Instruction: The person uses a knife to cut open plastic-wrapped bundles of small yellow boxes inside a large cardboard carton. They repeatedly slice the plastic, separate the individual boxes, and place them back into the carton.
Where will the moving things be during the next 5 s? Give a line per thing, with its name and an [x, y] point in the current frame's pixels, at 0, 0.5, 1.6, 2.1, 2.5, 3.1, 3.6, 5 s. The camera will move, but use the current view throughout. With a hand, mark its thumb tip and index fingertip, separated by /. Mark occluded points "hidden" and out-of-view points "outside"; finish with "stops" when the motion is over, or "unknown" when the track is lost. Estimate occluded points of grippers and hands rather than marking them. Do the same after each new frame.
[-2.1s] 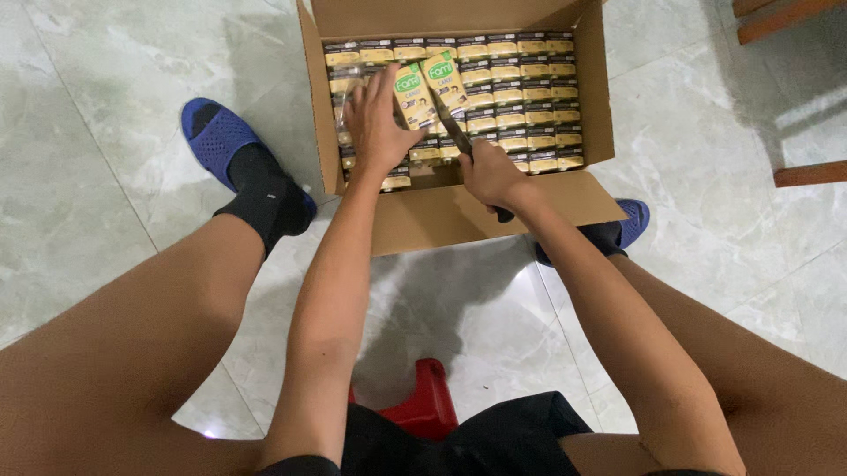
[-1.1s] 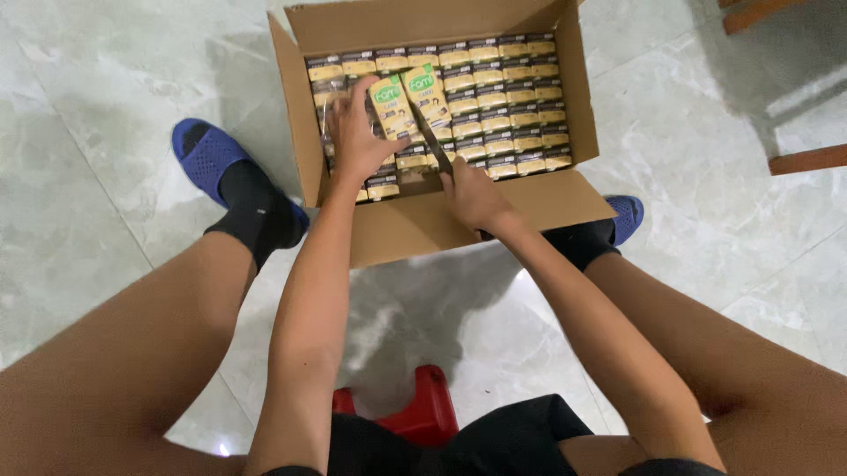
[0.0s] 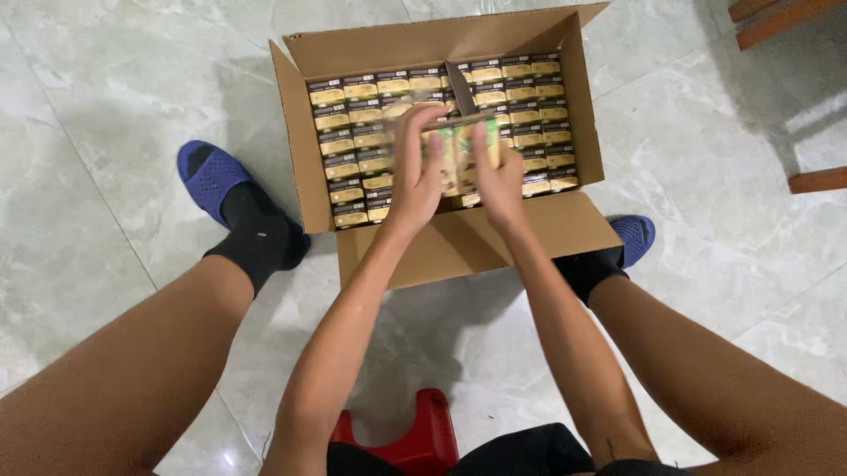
small yellow drink box: [478, 152] [481, 178] [489, 161] [495, 166] [500, 152] [431, 161] [421, 203] [414, 200]
small yellow drink box: [442, 159] [448, 174] [463, 151] [469, 135] [487, 103] [513, 66] stops
clear plastic wrap: [457, 145] [462, 166] [474, 143] [478, 140] [458, 127] [502, 90] stops
left hand: [444, 129]/[442, 102] [424, 115]/[438, 153] [404, 132]/[389, 124] [463, 165]/[443, 171] [431, 131]/[429, 133] [428, 181]/[412, 141] [451, 166]/[409, 152] [412, 144]/[412, 142]
right hand: [475, 127]/[461, 151] [497, 126]/[479, 152] [514, 119]/[498, 145] [537, 126]/[510, 140] [545, 112]/[505, 114] [461, 160]/[464, 143] [445, 183]/[440, 176] [440, 175]/[437, 177]

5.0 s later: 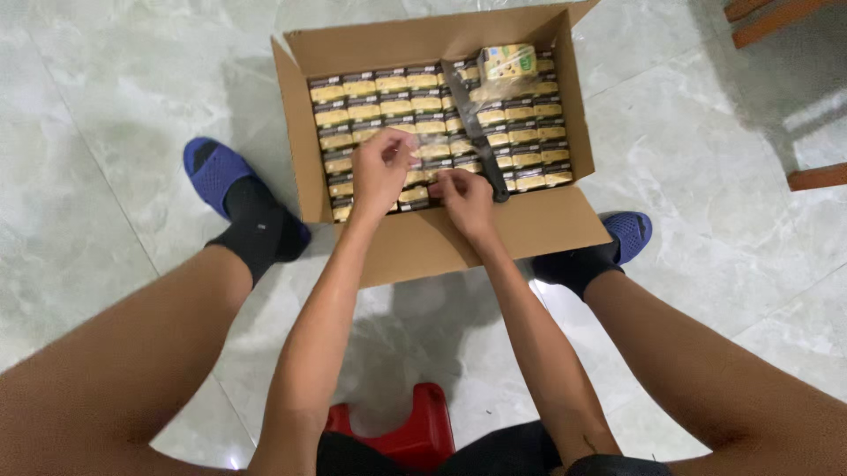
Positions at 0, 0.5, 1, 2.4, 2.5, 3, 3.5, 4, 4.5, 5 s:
small yellow drink box: [507, 63] [507, 63] [483, 121] [447, 178] [442, 179] [447, 174] [440, 170] [449, 185] stops
clear plastic wrap: [495, 87] [499, 86] [486, 108] [442, 180] [439, 182] [430, 200] [450, 180] [457, 198] [442, 193] [462, 184]
left hand: [411, 142]/[411, 140] [491, 106]/[484, 84] [479, 71]/[475, 81] [434, 160]/[433, 161] [428, 156]/[430, 157] [440, 164]/[441, 164] [432, 156]/[429, 144] [438, 160]/[445, 153] [436, 144]/[449, 137] [450, 153]/[452, 151]
right hand: [439, 173]/[436, 175] [465, 172]/[484, 155] [506, 128]/[489, 130] [467, 165]/[457, 153] [472, 164]/[458, 154] [452, 168]/[471, 152] [481, 166]/[477, 176] [503, 161]/[483, 165] [464, 167]/[465, 173] [470, 165]/[473, 165]

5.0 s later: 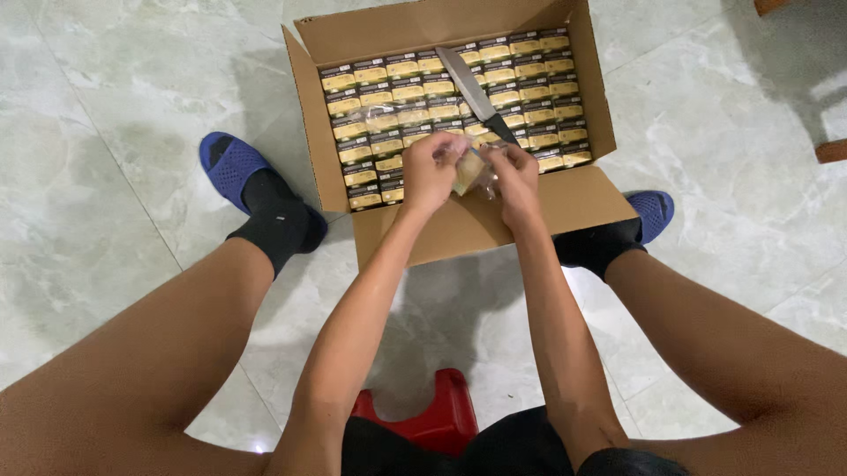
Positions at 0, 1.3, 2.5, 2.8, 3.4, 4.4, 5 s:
small yellow drink box: [468, 169] [497, 145] [491, 128] [485, 132] [472, 151] [485, 132] [474, 122]
clear plastic wrap: [476, 169] [474, 134] [474, 93] [480, 106] [446, 114] [482, 120] [457, 115]
left hand: [463, 138]/[465, 135] [474, 154]/[470, 153] [464, 135]/[458, 145] [455, 137]/[454, 143] [426, 128]/[428, 128] [468, 131]/[461, 117] [419, 120]/[420, 115]
right hand: [484, 149]/[487, 150] [491, 109]/[505, 139] [529, 97]/[510, 98] [481, 117]/[484, 121] [481, 137]/[477, 123] [492, 136]/[487, 129] [473, 135]/[465, 128]

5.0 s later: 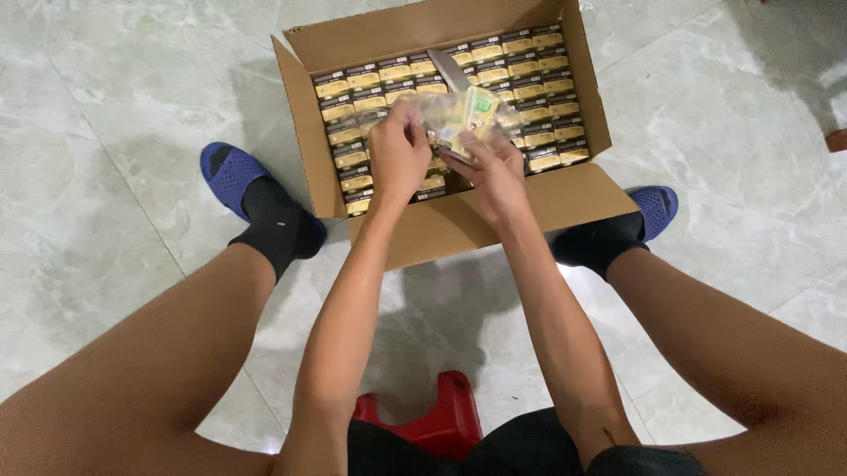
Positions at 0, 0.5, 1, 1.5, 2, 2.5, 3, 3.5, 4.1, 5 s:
small yellow drink box: [470, 123] [478, 109] [437, 147] [460, 150] [461, 150] [499, 134] [496, 145] [484, 149] [470, 151] [431, 126]
clear plastic wrap: [453, 116] [458, 140] [378, 108] [426, 98] [417, 111] [391, 110] [402, 71] [437, 32] hidden hidden
left hand: [415, 123]/[416, 118] [447, 128]/[446, 113] [359, 101]/[359, 86] [444, 130]/[437, 109] [415, 106]/[423, 109] [380, 111]/[370, 107] [398, 109]/[392, 102] outside [485, 150]/[457, 138] [442, 135]/[420, 94]
right hand: [469, 137]/[461, 130] [470, 132]/[477, 120] [455, 153]/[448, 153] [483, 138]/[458, 149] [453, 161]/[450, 159] [497, 135]/[482, 141] [491, 149]/[478, 150] [477, 155]/[472, 157] [450, 174]/[466, 147] [423, 198]/[441, 190]

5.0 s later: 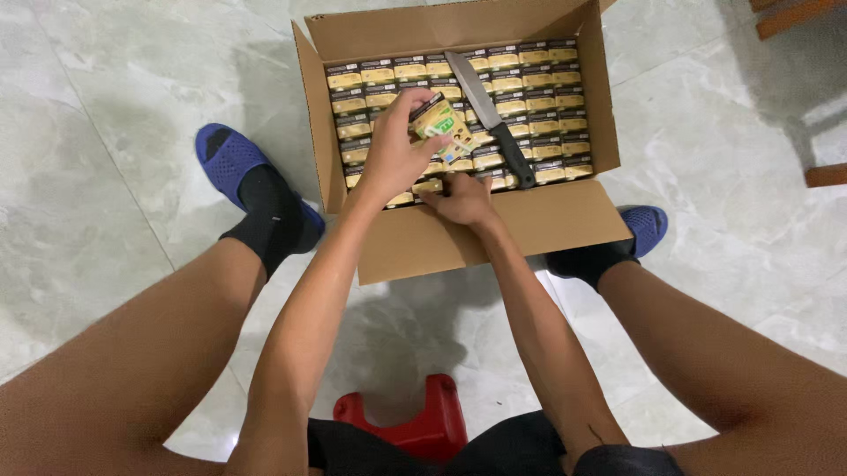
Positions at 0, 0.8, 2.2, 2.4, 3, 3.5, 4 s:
small yellow drink box: [441, 128] [469, 173] [462, 185] stops
left hand: [450, 138]/[432, 95] [463, 182]/[472, 148] [466, 178]/[437, 126] [454, 173]/[432, 127] [432, 161]/[427, 127] [388, 148]/[389, 132] [397, 156]/[394, 132]
right hand: [421, 198]/[439, 192] [509, 164]/[520, 173] [495, 171]/[510, 177] [496, 171]/[510, 176] [494, 169]/[508, 178] [495, 171]/[507, 181] [506, 154]/[531, 136]

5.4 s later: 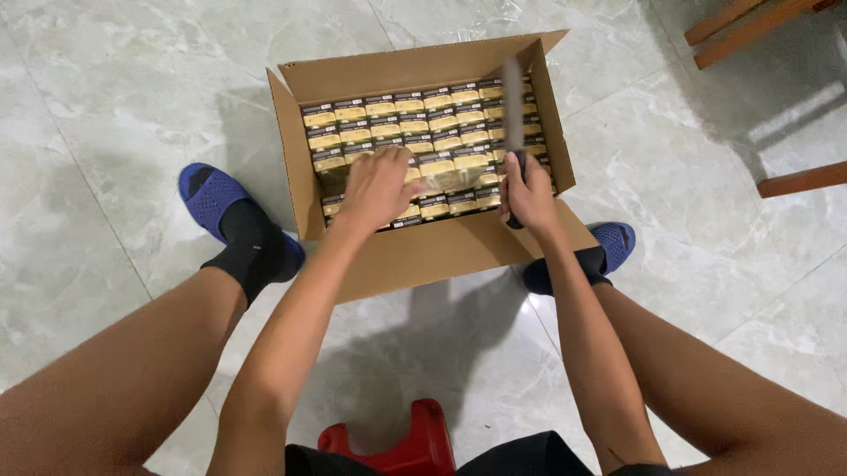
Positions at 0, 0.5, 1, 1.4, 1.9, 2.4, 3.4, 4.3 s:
black-handled kitchen knife: [515, 143] [474, 178] [474, 187] [474, 186] [480, 165] [492, 182] [473, 158] [470, 152]
wrapped bundle of yellow boxes: [421, 175] [418, 169] [422, 162] [422, 160] [409, 175] [417, 125] stops
left hand: [422, 186]/[404, 161] [435, 181]/[427, 143] [436, 172]/[421, 143] [443, 170]/[410, 149] [431, 173]/[397, 158] [445, 154]/[412, 79] [429, 170]/[422, 104] [426, 168]/[418, 101]
right hand: [509, 156]/[504, 173] [474, 201]/[484, 208] [476, 209]/[489, 220] [477, 209]/[490, 217] [480, 189]/[491, 203] [489, 198]/[496, 199] [473, 164]/[483, 187] [468, 157]/[479, 175]

